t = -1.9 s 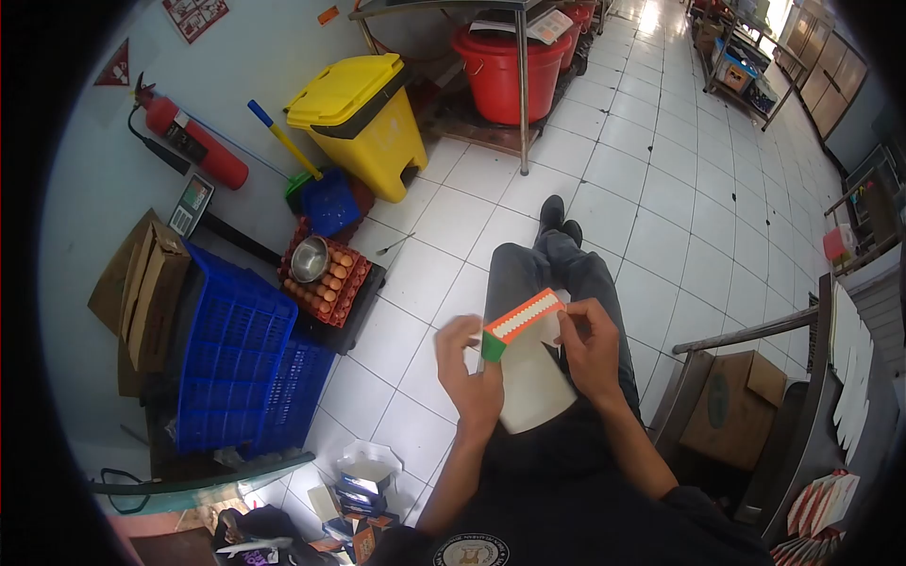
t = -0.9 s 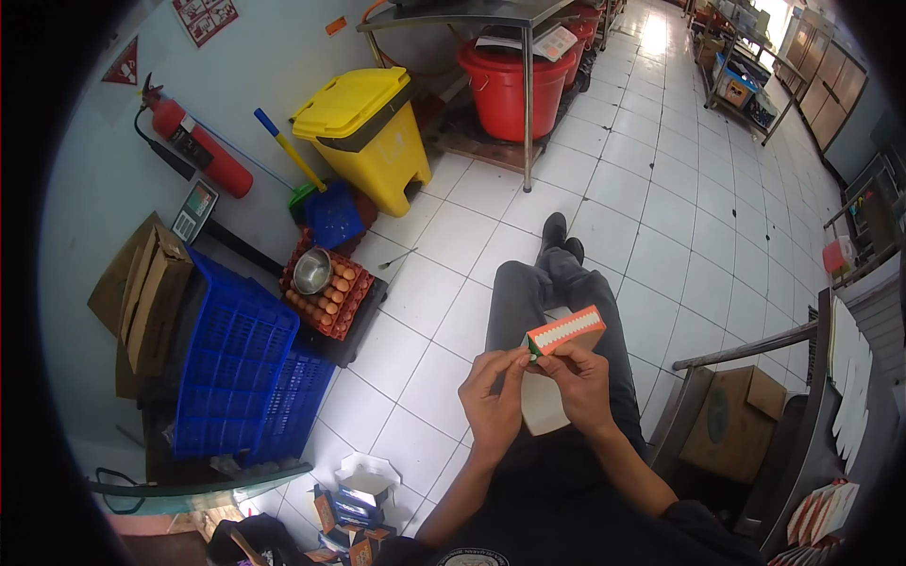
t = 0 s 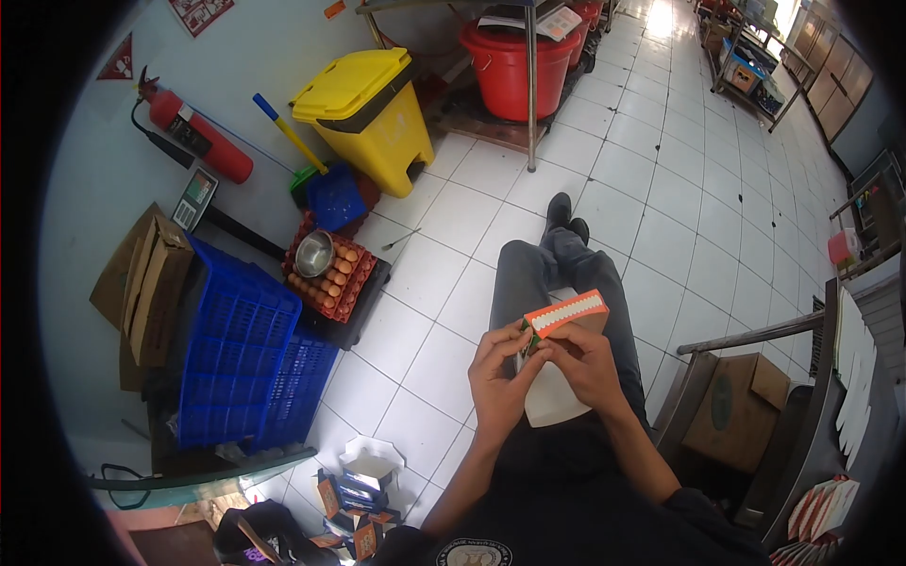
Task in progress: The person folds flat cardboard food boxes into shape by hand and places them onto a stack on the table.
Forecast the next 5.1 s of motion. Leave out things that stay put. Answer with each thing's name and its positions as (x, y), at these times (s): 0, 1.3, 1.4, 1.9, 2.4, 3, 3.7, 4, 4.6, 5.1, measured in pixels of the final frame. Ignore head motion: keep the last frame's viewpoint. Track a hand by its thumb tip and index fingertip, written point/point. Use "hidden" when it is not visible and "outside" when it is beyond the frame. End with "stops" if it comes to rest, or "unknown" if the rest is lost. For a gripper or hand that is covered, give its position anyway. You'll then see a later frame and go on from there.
orange and green cardboard food box: (562, 354) (538, 400) (545, 397) (534, 373) (538, 358) (618, 386) (839, 497) (837, 493) (844, 496) (844, 496)
stack of nested folded food boxes: (822, 508) (822, 508) (822, 508) (822, 508) (822, 508) (822, 508) (822, 508) (835, 490) (827, 510) (827, 510)
left hand: (537, 351)/(530, 336) (489, 352)/(477, 345) (490, 349)/(477, 343) (471, 306)/(483, 330) (528, 305)/(529, 313) (615, 367)/(602, 361) (583, 287)/(581, 279) stops
right hand: (542, 350)/(536, 337) (571, 310)/(562, 309) (562, 304)/(539, 312) (529, 289)/(513, 301) (552, 302)/(539, 310) (606, 341)/(582, 374) (849, 483)/(841, 508) (824, 469)/(810, 500) (855, 429)/(873, 440) (849, 416)/(844, 421)

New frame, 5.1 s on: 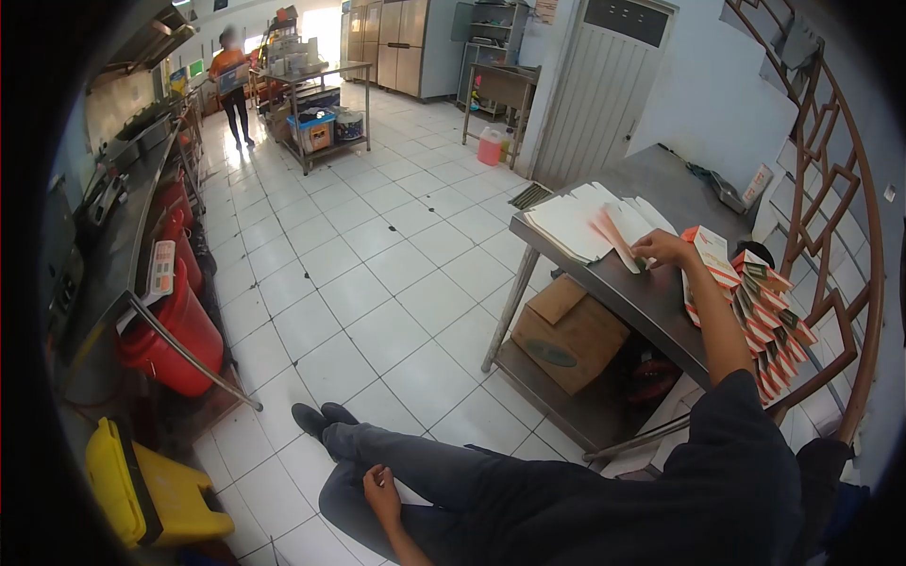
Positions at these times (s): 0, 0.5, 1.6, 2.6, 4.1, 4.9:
orange, green and yellow cardboard food box: (620, 238) (572, 167) (362, 534) (354, 525) (341, 511) (347, 514)
left hand: (386, 471)/(380, 468) (378, 467)/(372, 459) (431, 559)/(399, 560) (424, 559)/(418, 564) (377, 542)/(358, 535) (395, 550)/(394, 559)
right hand: (635, 249)/(635, 252) (588, 285)/(572, 261) (434, 543)/(410, 536) (362, 502)/(344, 483) (395, 511)/(384, 504) (409, 520)/(402, 514)

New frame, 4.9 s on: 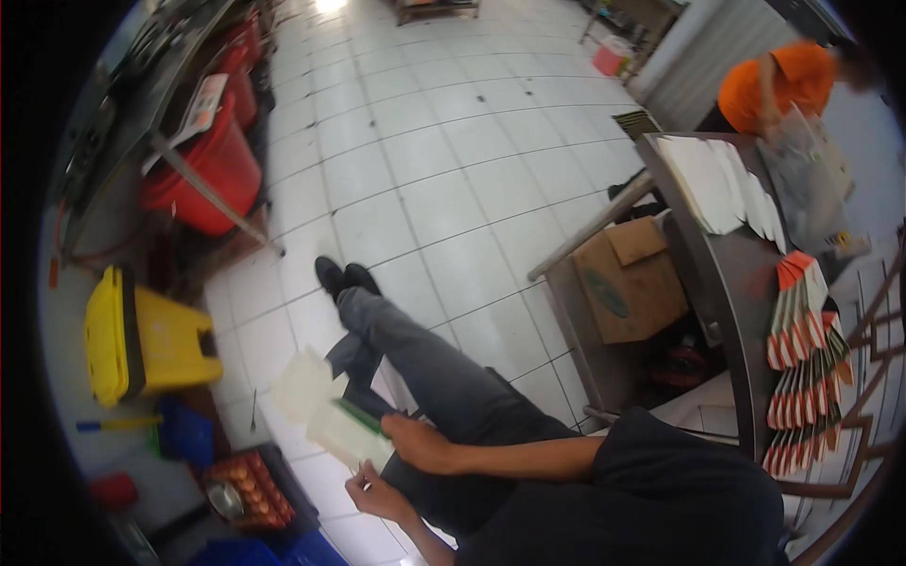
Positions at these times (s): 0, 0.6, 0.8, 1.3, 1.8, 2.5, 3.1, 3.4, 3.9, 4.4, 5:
orange, green and yellow cardboard food box: (333, 413) (334, 413) (334, 408) (329, 400) (323, 408) (311, 412) (323, 413) (327, 443) (324, 467) (346, 445) (366, 425)
left hand: (371, 464)/(366, 473) (398, 465)/(376, 460) (378, 442)/(363, 438) (395, 433)/(367, 422) (368, 429)/(369, 427) (382, 445)/(376, 440) (390, 449)/(378, 435) (360, 485)/(343, 484) (385, 485)/(382, 476) (398, 480)/(396, 475) (401, 482)/(397, 478)
right hand: (397, 438)/(392, 430) (409, 454)/(406, 446) (401, 450)/(392, 441) (382, 417)/(383, 404) (374, 415)/(378, 416) (377, 441)/(374, 439) (387, 443)/(381, 435) (387, 435)/(390, 426) (398, 478)/(395, 472) (400, 469)/(401, 469) (405, 480)/(405, 480)

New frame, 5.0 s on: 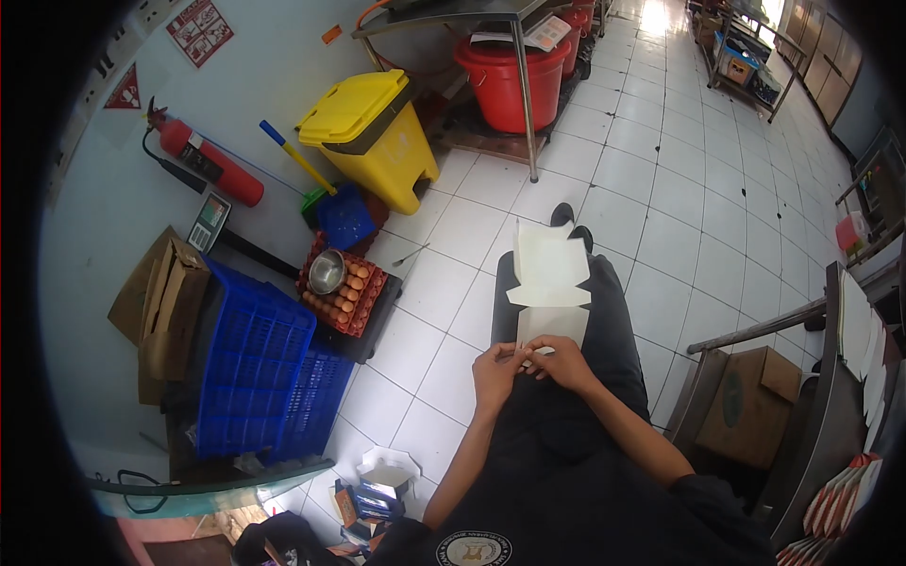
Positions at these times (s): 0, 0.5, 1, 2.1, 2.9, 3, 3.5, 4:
orange, green and yellow cardboard food box: (551, 290) (531, 307) (509, 314) (538, 324) (532, 314) (536, 322) (502, 298) (453, 338)
left hand: (527, 349)/(522, 347) (517, 353)/(514, 351) (503, 364)/(498, 363) (535, 346)/(516, 317) (506, 322)/(501, 322) (508, 325)/(501, 325) (512, 327)/(514, 326) (484, 322)/(490, 312)
right hand: (530, 351)/(526, 353) (521, 355)/(520, 356) (517, 360)/(518, 359) (548, 339)/(545, 332) (549, 319)/(551, 309) (546, 320)/(549, 309) (548, 302)/(547, 287) (510, 324)/(500, 311)

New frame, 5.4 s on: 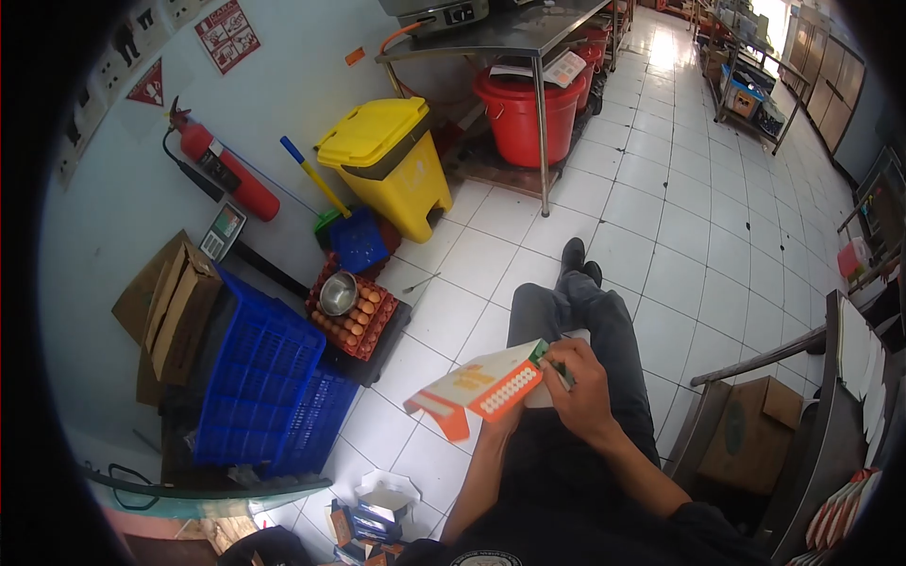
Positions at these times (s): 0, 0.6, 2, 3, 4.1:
orange, green and yellow cardboard food box: (488, 386) (509, 344) (571, 348) (602, 373) (606, 371)
left hand: (530, 373)/(525, 357) (556, 372)/(557, 355) (527, 372)/(525, 355) (553, 370)/(553, 371) (558, 369)/(558, 368)
right hand: (548, 366)/(551, 359) (561, 375)/(569, 343) (559, 372)/(586, 361) (558, 371)/(553, 364) (566, 373)/(567, 364)

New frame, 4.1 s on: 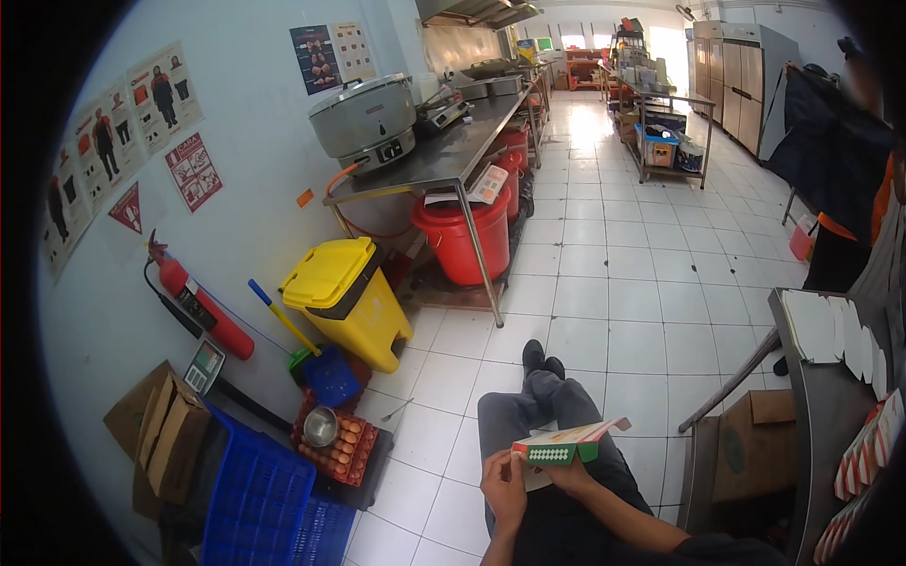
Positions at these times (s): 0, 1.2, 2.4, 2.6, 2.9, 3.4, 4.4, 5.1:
orange, green and yellow cardboard food box: (563, 447) (565, 444) (552, 429) (561, 443) (541, 451) (485, 452) (526, 468) (518, 465)
left hand: (518, 455)/(518, 455) (523, 452)/(523, 451) (520, 457)/(515, 453) (515, 462)/(511, 458) (499, 464)/(498, 469) (465, 488)/(458, 478) (499, 460)/(489, 455) (483, 448)/(477, 438)
right hand: (528, 457)/(529, 450) (536, 453)/(537, 443) (535, 455)/(533, 453) (551, 453)/(550, 446) (521, 460)/(517, 451) (502, 447)/(506, 428) (520, 461)/(523, 452) (524, 445)/(514, 430)

